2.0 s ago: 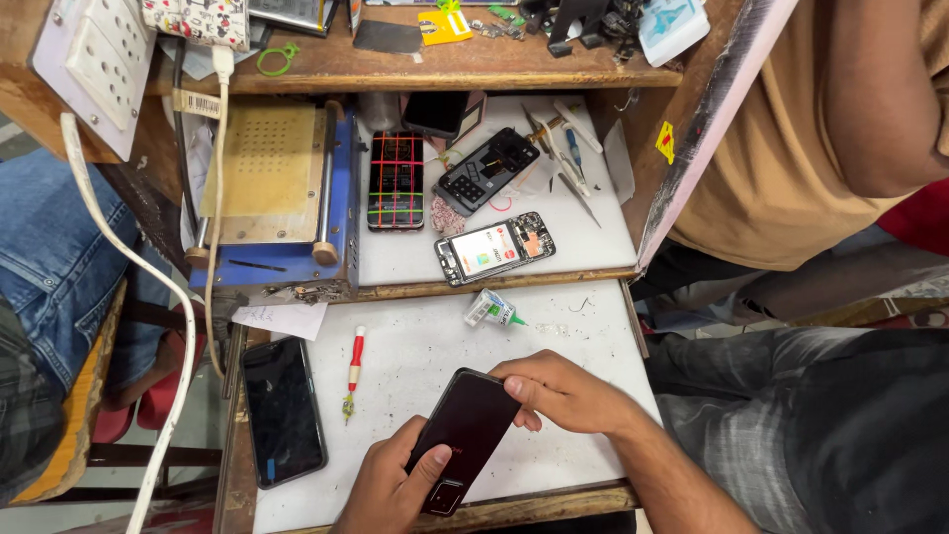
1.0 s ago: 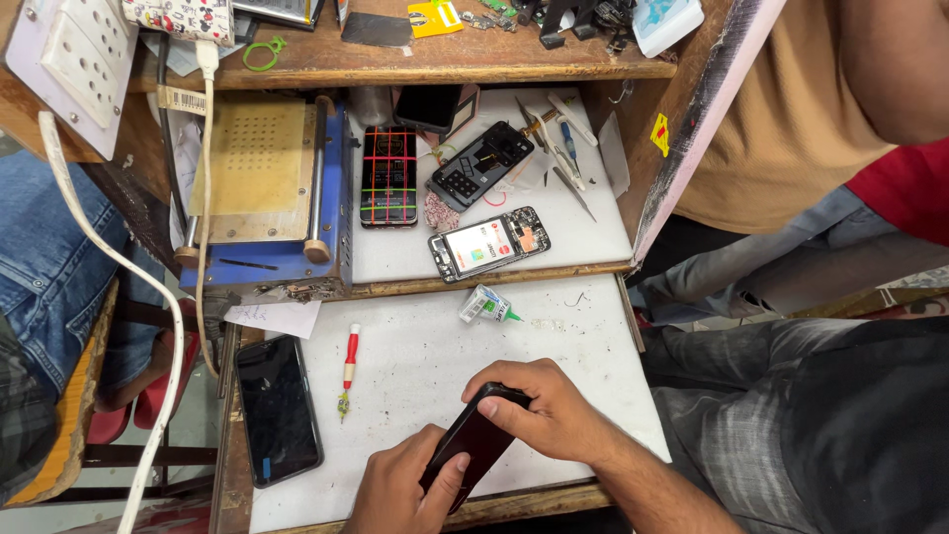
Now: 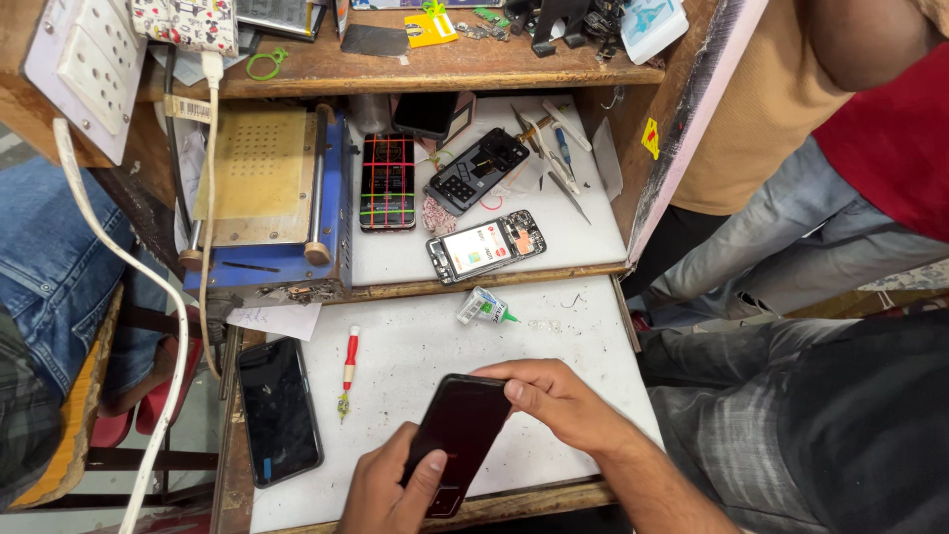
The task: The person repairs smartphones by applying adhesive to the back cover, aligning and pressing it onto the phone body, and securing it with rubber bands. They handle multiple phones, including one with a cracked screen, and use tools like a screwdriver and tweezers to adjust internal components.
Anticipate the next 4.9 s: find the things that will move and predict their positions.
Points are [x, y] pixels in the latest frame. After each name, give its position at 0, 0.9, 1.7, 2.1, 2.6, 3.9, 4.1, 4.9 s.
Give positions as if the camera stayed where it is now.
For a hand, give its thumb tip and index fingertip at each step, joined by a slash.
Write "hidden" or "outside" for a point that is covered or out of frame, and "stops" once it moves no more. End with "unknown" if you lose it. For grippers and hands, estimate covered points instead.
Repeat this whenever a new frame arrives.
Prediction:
dark grey smartphone: [457, 444] [470, 459] [425, 450] [404, 446] [449, 396] [460, 391] [445, 390] [436, 401]
green rubber band: hidden hidden hidden [460, 313] hidden [497, 381] [513, 375] [490, 381]
green rubber band: hidden hidden hidden hidden hidden hidden [493, 398] [466, 382]
left hand: [443, 447]/[447, 442] [452, 469]/[451, 465] unknown
right hand: [509, 387]/[472, 384] [505, 244]/[501, 240] outside [469, 301]/[466, 305] [479, 384]/[472, 388] [507, 376]/[501, 384] [526, 361]/[519, 372] [494, 386]/[491, 375]

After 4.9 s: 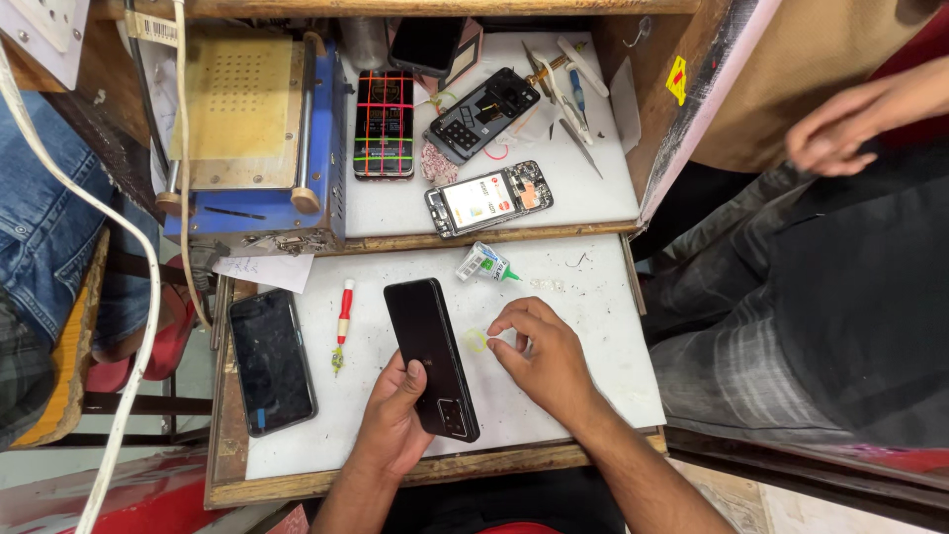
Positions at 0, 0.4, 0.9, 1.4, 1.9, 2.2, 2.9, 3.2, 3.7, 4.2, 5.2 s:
dark grey smartphone: [432, 359] [434, 370] [444, 373] [463, 422] [479, 380] [492, 389] [466, 404] [471, 421] [472, 436] [460, 395] [426, 414]
green rubber band: [488, 340] [472, 371] [521, 329] [499, 356] [505, 365] [512, 365] [531, 365] [504, 406] [509, 369] [518, 416] [436, 418]
left hand: [415, 360]/[438, 347] [418, 370]/[441, 355] [437, 379]/[450, 354] [453, 455]/[506, 412] [465, 366]/[448, 343] [467, 376]/[451, 360] [459, 459]/[441, 358] [466, 471]/[448, 361] [464, 503]/[479, 412] [467, 442]/[420, 341] [432, 494]/[437, 379]
right hand: [492, 345]/[489, 334] [479, 372]/[474, 374] [521, 361]/[506, 311] [506, 382]/[494, 360] [523, 394]/[492, 364] [480, 415]/[466, 391] [543, 401]/[507, 389] [508, 425]/[486, 417] [510, 409]/[489, 373] [491, 437]/[500, 368] [468, 400]/[450, 362]

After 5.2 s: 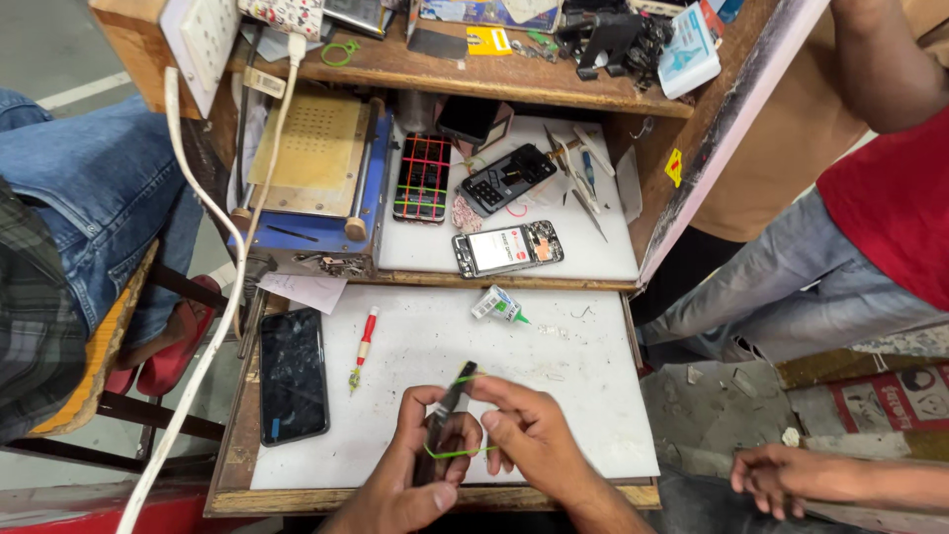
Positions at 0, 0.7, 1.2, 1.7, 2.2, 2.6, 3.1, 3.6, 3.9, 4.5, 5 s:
dark grey smartphone: [445, 423] [405, 421] [393, 414] [459, 384] [431, 368] [474, 425] [472, 430] [471, 409] [459, 409] [468, 416] [426, 387]
green rubber band: [452, 430] [409, 405] [406, 419] [437, 371] [419, 367] [491, 408] [480, 423] [478, 404] [466, 405] [475, 406] [416, 389]
left hand: [450, 489]/[456, 395] [364, 384]/[396, 365] [350, 370]/[388, 378] [416, 385]/[426, 352] [413, 396]/[411, 366] [435, 480]/[458, 437] [459, 443]/[462, 395] [454, 430]/[450, 390] [448, 424]/[440, 385] [454, 426]/[439, 384] [432, 451]/[408, 373]
right hand: [484, 414]/[469, 380] [480, 412]/[462, 365] [483, 440]/[488, 381] [508, 434]/[488, 419] [550, 379]/[518, 414] [559, 388]/[508, 373] [538, 440]/[535, 411] [533, 392]/[549, 362] [517, 391]/[530, 362] [532, 389]/[519, 356] [475, 424]/[456, 395]

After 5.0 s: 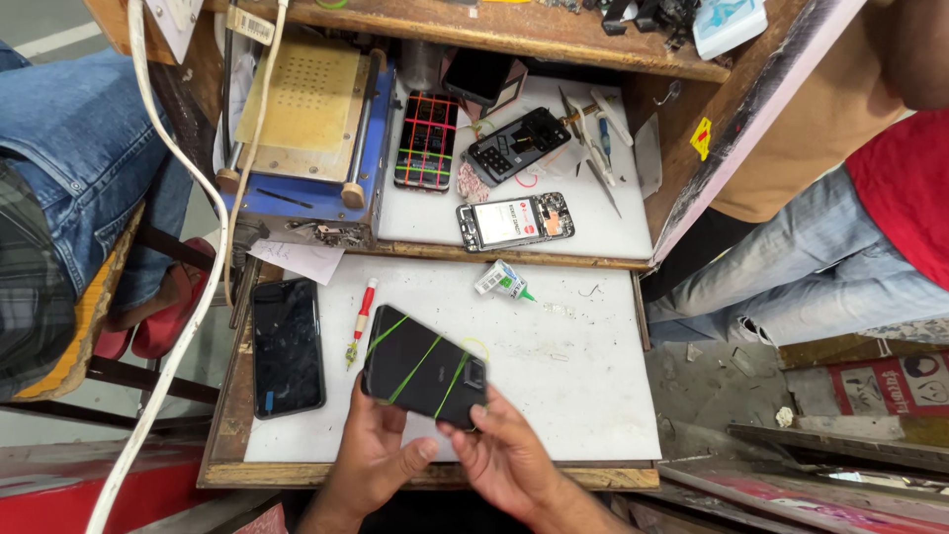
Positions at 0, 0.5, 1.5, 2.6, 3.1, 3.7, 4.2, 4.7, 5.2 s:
dark grey smartphone: [426, 368] [354, 387] [417, 424] [421, 357] [436, 375] [390, 338] [435, 346] [461, 367] [414, 306]
green rubber band: [415, 369] [350, 365] [417, 405] [433, 343] [421, 331] [397, 335] [438, 314] [461, 370] [410, 302]
green rubber band: [474, 350] [474, 350] [475, 359] [420, 384] [445, 386] [497, 357] [416, 343] [461, 362] [427, 293]
left hand: [431, 437]/[406, 353] [341, 425]/[366, 327] [424, 396]/[443, 389] [424, 329]/[413, 306] [442, 383]/[419, 283] [392, 326]/[369, 297] [451, 350]/[422, 336] [457, 397]/[468, 342] [428, 331]/[417, 305]
right hand: [476, 408]/[456, 375] [473, 380]/[476, 361] [487, 359]/[483, 367] [432, 477]/[430, 459] [458, 433]/[461, 418] [508, 416]/[549, 424] [423, 424]/[446, 372] [469, 430]/[484, 385] [462, 412]/[486, 386]

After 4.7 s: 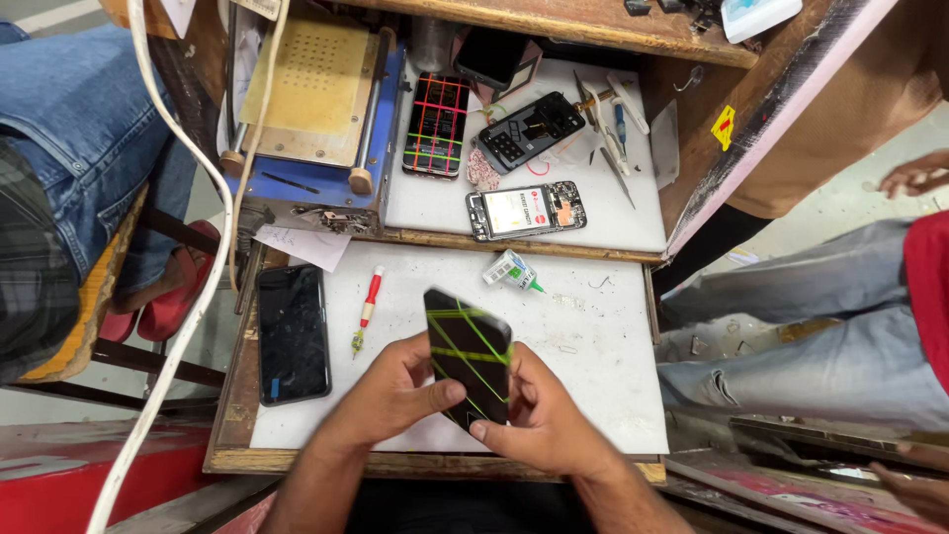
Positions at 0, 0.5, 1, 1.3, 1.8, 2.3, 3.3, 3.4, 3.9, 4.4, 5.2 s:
dark grey smartphone: [470, 360] [424, 297] [453, 354] [393, 332] [396, 315] [484, 343] [573, 402] [581, 406] [614, 375] [763, 344] [812, 306]
green rubber band: [470, 363] [419, 292] [452, 361] [387, 329] [390, 312] [499, 345] [560, 418] [566, 423] [609, 391] [753, 359] [797, 321]
green rubber band: [470, 355] [437, 283] [465, 342] [449, 371] [362, 297] [457, 346] [580, 385] [586, 394] [616, 359] [776, 327] [826, 291]
opened phone frame with exposed circuitry: [526, 211] [526, 211] [526, 211] [526, 211] [526, 211] [526, 211] [526, 211] [526, 211] [526, 211] [539, 211] [505, 379]
white-labelled phone battery: [516, 212] [516, 212] [516, 212] [516, 212] [516, 212] [516, 212] [516, 212] [516, 212] [516, 212] [526, 212] [493, 381]
left hand: [466, 391]/[478, 335] [438, 323]/[427, 296] [467, 427]/[463, 305] [452, 367]/[395, 291] [420, 322]/[374, 287] [413, 346]/[424, 328] [525, 427]/[555, 418] [533, 435]/[563, 432] [530, 394]/[532, 381] [509, 250]/[520, 187] [480, 415]/[488, 348]
right hand: [477, 423]/[493, 379] [471, 406]/[496, 381] [461, 435]/[485, 397] [463, 445]/[479, 419] [490, 437]/[492, 373] [560, 334]/[540, 318] [662, 328]/[619, 334] [676, 337]/[625, 335] [671, 331]/[614, 295] [865, 315]/[776, 263] [926, 292]/[845, 231]

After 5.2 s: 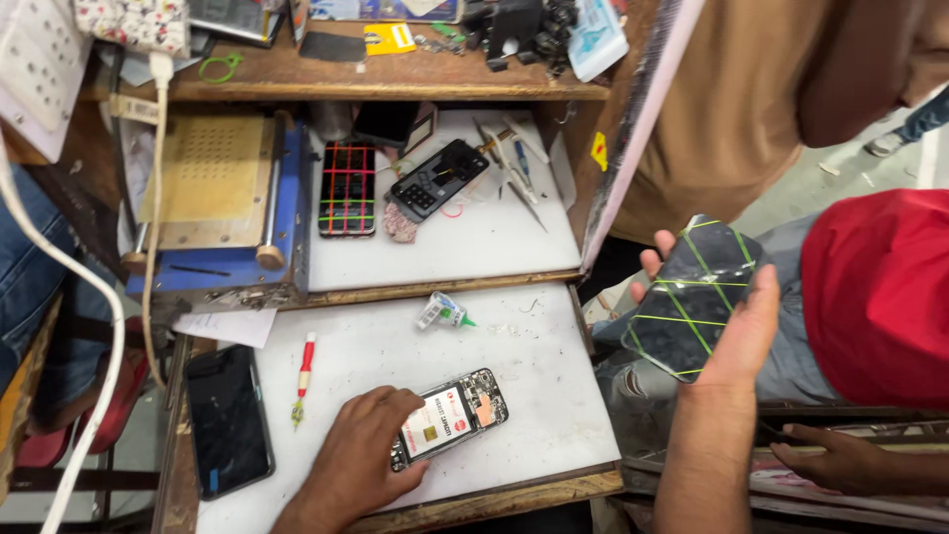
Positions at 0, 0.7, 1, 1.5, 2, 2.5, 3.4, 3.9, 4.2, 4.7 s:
dark grey smartphone: [692, 297] [737, 291] [739, 295] [735, 294] [736, 273] hidden hidden hidden hidden hidden
green rubber band: [684, 313] [726, 306] [732, 311] [729, 309] [751, 269] hidden hidden hidden hidden hidden
green rubber band: [700, 282] [746, 279] [749, 284] [745, 282] [728, 269] hidden hidden hidden hidden hidden
opened phone frame with exposed circuitry: [445, 420] [410, 408] [417, 404] [419, 411] [422, 408] [413, 408] [414, 406] [330, 398] [354, 392] [394, 397]
white-labelled phone battery: [434, 424] [406, 418] [416, 414] [418, 422] [421, 421] [382, 396] [343, 378] stops
left hand: [422, 462]/[419, 394] [421, 462]/[390, 412] [433, 440]/[404, 407] [406, 415]/[391, 390] [407, 399]/[398, 375] [371, 374]/[365, 348] [374, 409]/[370, 405] [275, 417]/[275, 404] [309, 412]/[312, 402] [357, 420]/[361, 410]
right hand: [772, 269]/[702, 227] [807, 281]/[742, 226] [810, 276]/[748, 233] [806, 266]/[745, 231] [798, 296]/[749, 256] [454, 418]/[443, 378] [445, 422]/[435, 414] [390, 521]/[373, 444] outside/[384, 482] [442, 429]/[433, 378]

